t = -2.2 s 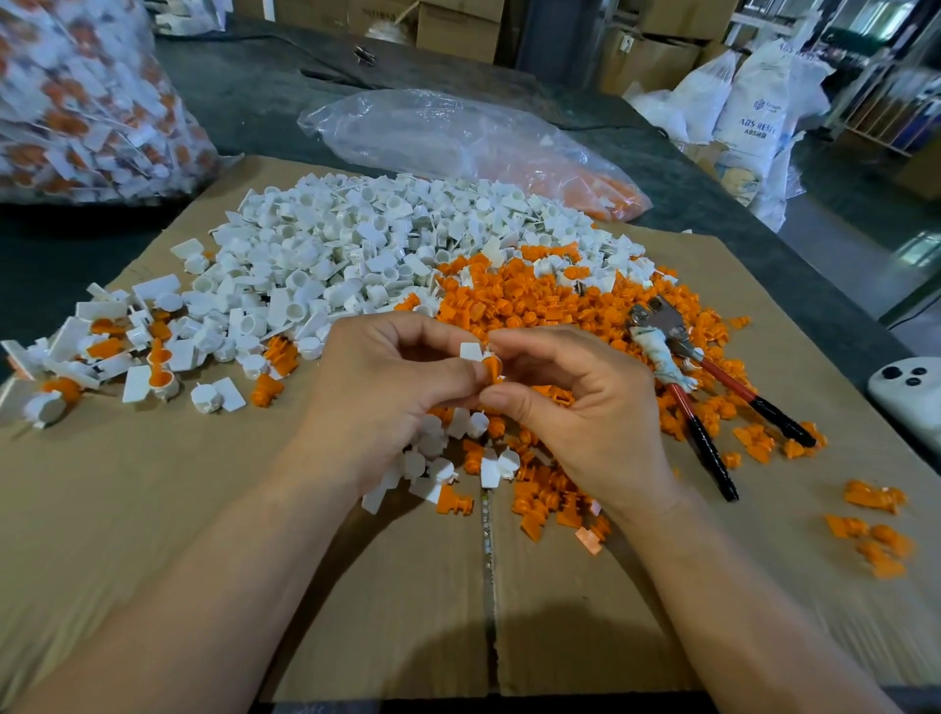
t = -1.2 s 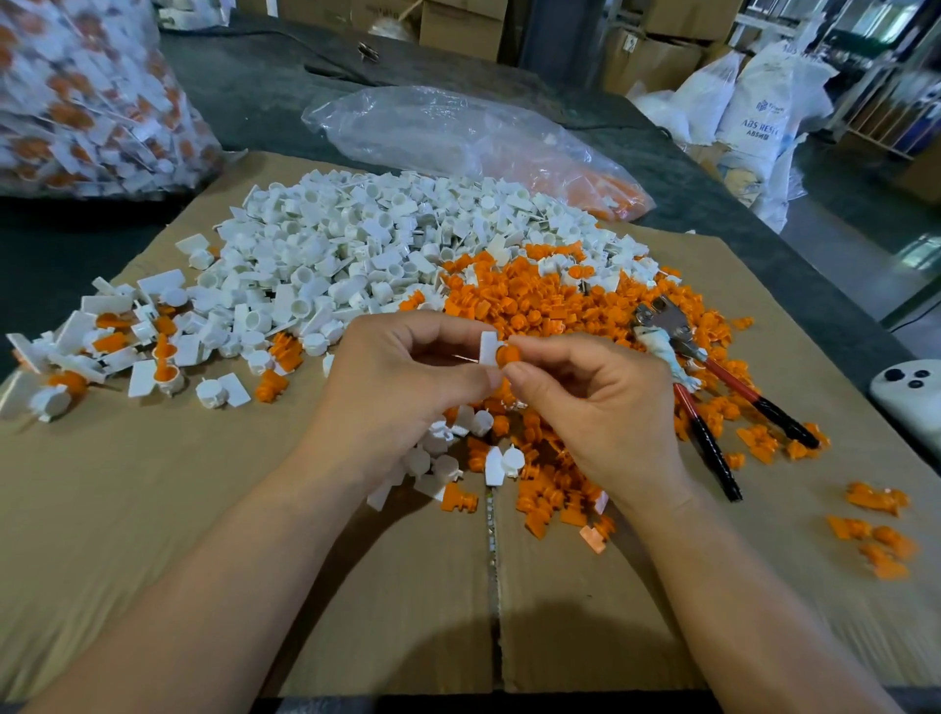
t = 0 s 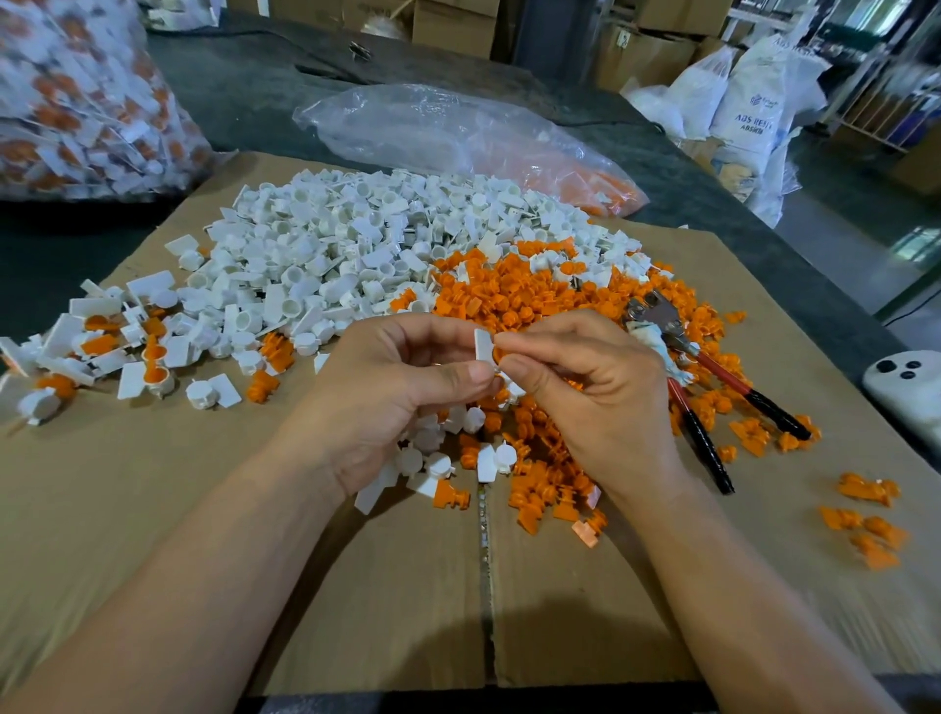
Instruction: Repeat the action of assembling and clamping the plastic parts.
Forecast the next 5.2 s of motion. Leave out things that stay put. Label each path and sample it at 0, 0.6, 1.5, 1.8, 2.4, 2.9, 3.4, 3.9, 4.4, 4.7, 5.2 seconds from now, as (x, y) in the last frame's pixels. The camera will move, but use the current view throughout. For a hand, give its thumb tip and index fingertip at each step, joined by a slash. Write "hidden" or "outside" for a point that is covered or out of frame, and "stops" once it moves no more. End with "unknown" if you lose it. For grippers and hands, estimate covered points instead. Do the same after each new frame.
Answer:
left hand: (494, 384)/(501, 347) (493, 383)/(500, 347) (490, 367)/(484, 356) (498, 375)/(481, 365) (487, 369)/(465, 359) (487, 367)/(467, 359) (485, 372)/(470, 366) (485, 372)/(473, 366) (500, 373)/(481, 361) stops
right hand: (502, 353)/(514, 302) (491, 371)/(497, 312) (478, 375)/(495, 313) (479, 376)/(507, 328) (476, 381)/(495, 338) (471, 382)/(492, 335) (480, 376)/(485, 323) (481, 377)/(490, 317) (480, 378)/(499, 305) (480, 375)/(491, 320) (480, 379)/(495, 309)

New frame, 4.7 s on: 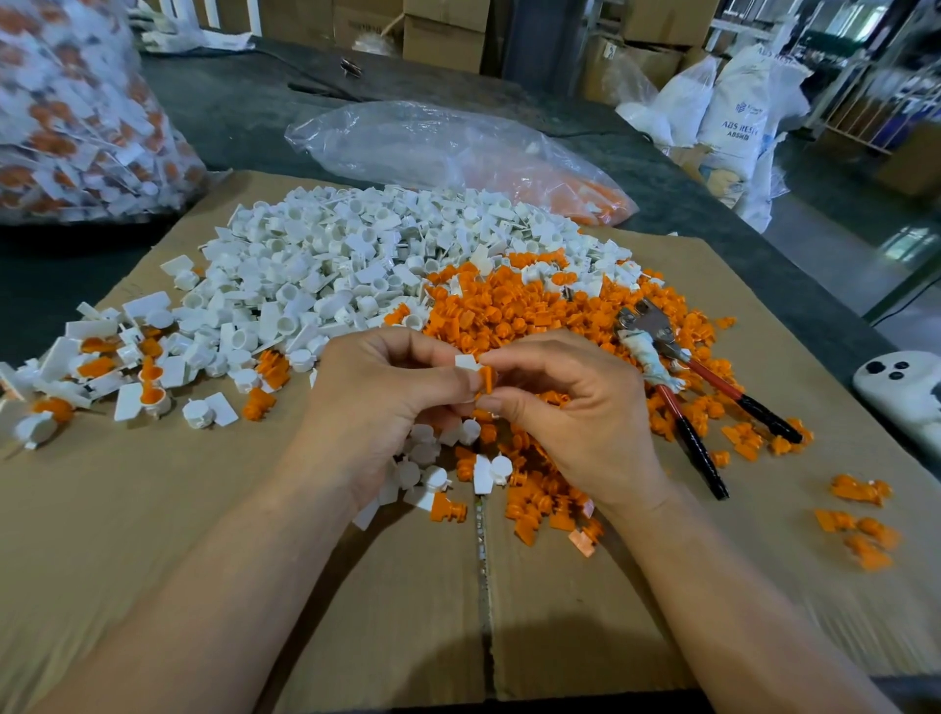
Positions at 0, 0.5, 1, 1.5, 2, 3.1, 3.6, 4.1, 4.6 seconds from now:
pliers with red and black handles: (668, 372) (668, 372) (668, 372) (669, 373) (709, 351) (596, 406) (508, 395) (516, 402) (516, 405)
white plastic part with orange insert: (476, 369) (478, 368) (464, 362) (460, 364) (452, 358) (453, 333) (414, 311) (420, 312) (422, 314)
left hand: (486, 384)/(471, 376) (489, 381)/(475, 377) (474, 372)/(458, 370) (472, 375)/(458, 369) (471, 372)/(444, 363) (462, 351)/(458, 349) (433, 327)/(421, 320) (435, 328)/(426, 323) (437, 330)/(432, 328)
right hand: (473, 388)/(483, 334) (474, 392)/(486, 323) (699, 373)/(706, 340) (649, 439)/(690, 372) (724, 384)/(747, 397) (621, 478)/(575, 387) (500, 438)/(502, 389) (507, 443)/(522, 423) (501, 433)/(553, 457)

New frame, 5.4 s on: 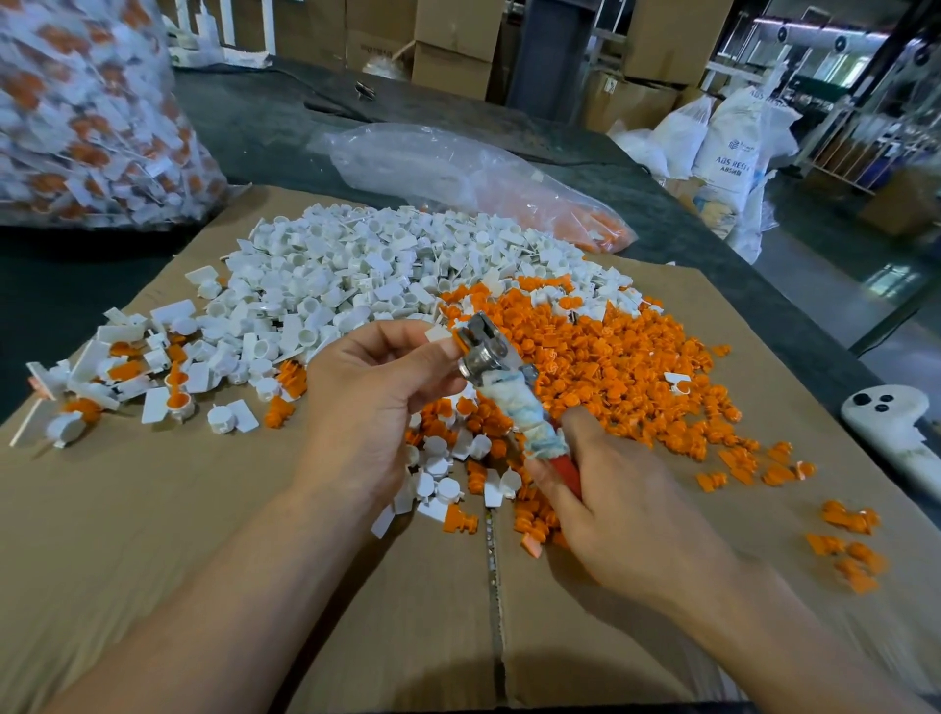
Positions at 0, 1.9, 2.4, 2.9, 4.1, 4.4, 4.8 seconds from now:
pliers with red and black handles: (531, 423) (702, 394) (708, 394) (704, 393) (719, 407) stops
white plastic part with orange insert: (447, 337) (222, 271) (14, 324) (52, 389) stops
left hand: (460, 348)/(457, 347) (241, 270)/(265, 279) outside (264, 281)/(267, 277) (401, 335)/(417, 299) (460, 370)/(456, 349) (470, 375)/(459, 365)
right hand: (506, 456)/(541, 468) (677, 407)/(715, 406) (691, 403)/(722, 403) (698, 397)/(721, 408) (725, 377)/(741, 369) (637, 355)/(634, 346) (569, 370)/(563, 362)

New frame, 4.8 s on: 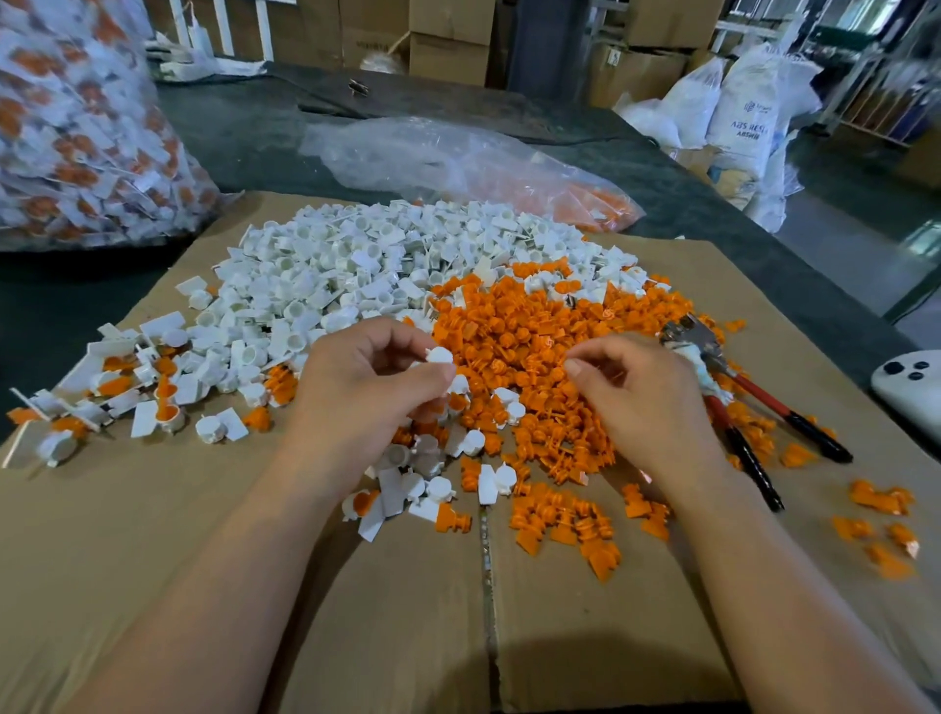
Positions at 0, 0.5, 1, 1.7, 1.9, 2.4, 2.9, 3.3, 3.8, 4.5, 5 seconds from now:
white plastic part with flat tab: (438, 358) (452, 373) (463, 377) (472, 380) (472, 385) (484, 383) stops
small orange plastic insert: hidden hidden hidden (543, 363) (532, 373) (531, 373) (510, 386) stops
left hand: (456, 370)/(442, 361) (468, 388)/(469, 362) (491, 405)/(480, 358) (495, 399)/(496, 353) (509, 410)/(503, 365) (509, 403)/(501, 351) (512, 408)/(510, 366) (499, 390)/(508, 360) (496, 393)/(510, 361) (504, 403)/(509, 381) (500, 404)/(507, 387)
right hand: (564, 358)/(558, 350) (556, 382)/(561, 363) (568, 345)/(575, 341) (541, 373)/(538, 341) (531, 375)/(524, 351) (520, 388)/(533, 357) (510, 393)/(527, 370) (496, 393)/(502, 370) (500, 394)/(504, 339) (500, 400)/(497, 357) (502, 396)/(505, 342)

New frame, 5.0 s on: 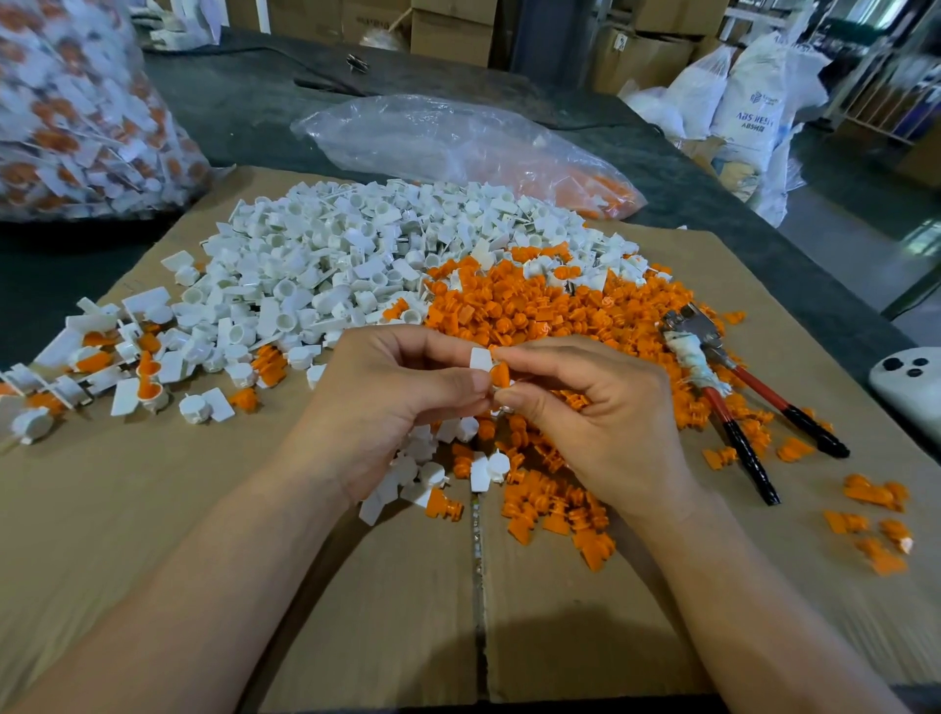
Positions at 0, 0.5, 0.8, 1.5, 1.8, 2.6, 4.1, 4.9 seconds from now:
left hand: (495, 389)/(501, 372) (496, 385)/(493, 371) (496, 385)/(490, 373) (496, 385)/(485, 377) (497, 385)/(487, 378) (496, 389)/(478, 379) (499, 382)/(488, 379) (494, 383)/(486, 383)
right hand: (497, 382)/(501, 326) (484, 395)/(498, 323) (486, 393)/(497, 330) (486, 391)/(502, 320) (486, 390)/(501, 325) (481, 391)/(488, 340) (487, 389)/(502, 321) (482, 396)/(499, 326)

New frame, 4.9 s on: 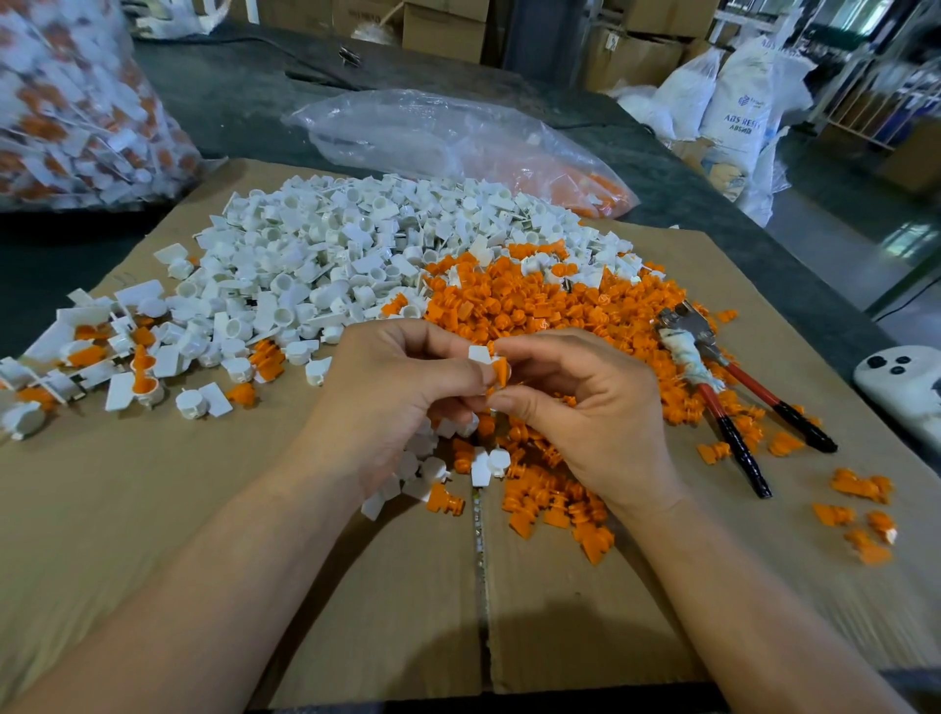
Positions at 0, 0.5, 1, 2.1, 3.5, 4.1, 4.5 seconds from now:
pliers with red and black handles: (710, 374) (710, 374) hidden (702, 360) (557, 386) (542, 388) (542, 390)
white plastic part with flat tab: (481, 356) (481, 357) (464, 346) (466, 347) (446, 305) stops
small orange plastic insert: (501, 371) (502, 372) (484, 360) (486, 360) (470, 313) (462, 304) (464, 308)
left hand: (496, 378)/(490, 378) (499, 377)/(493, 378) (481, 367)/(466, 360) (483, 368)/(470, 365) (469, 324)/(469, 315) (458, 316)/(458, 312) (462, 322)/(460, 317)
right hand: (485, 390)/(502, 322) (486, 388)/(501, 324) (646, 308)/(641, 295) (696, 400)/(729, 351) (533, 409)/(540, 324) (513, 421)/(521, 380) (508, 423)/(547, 419)

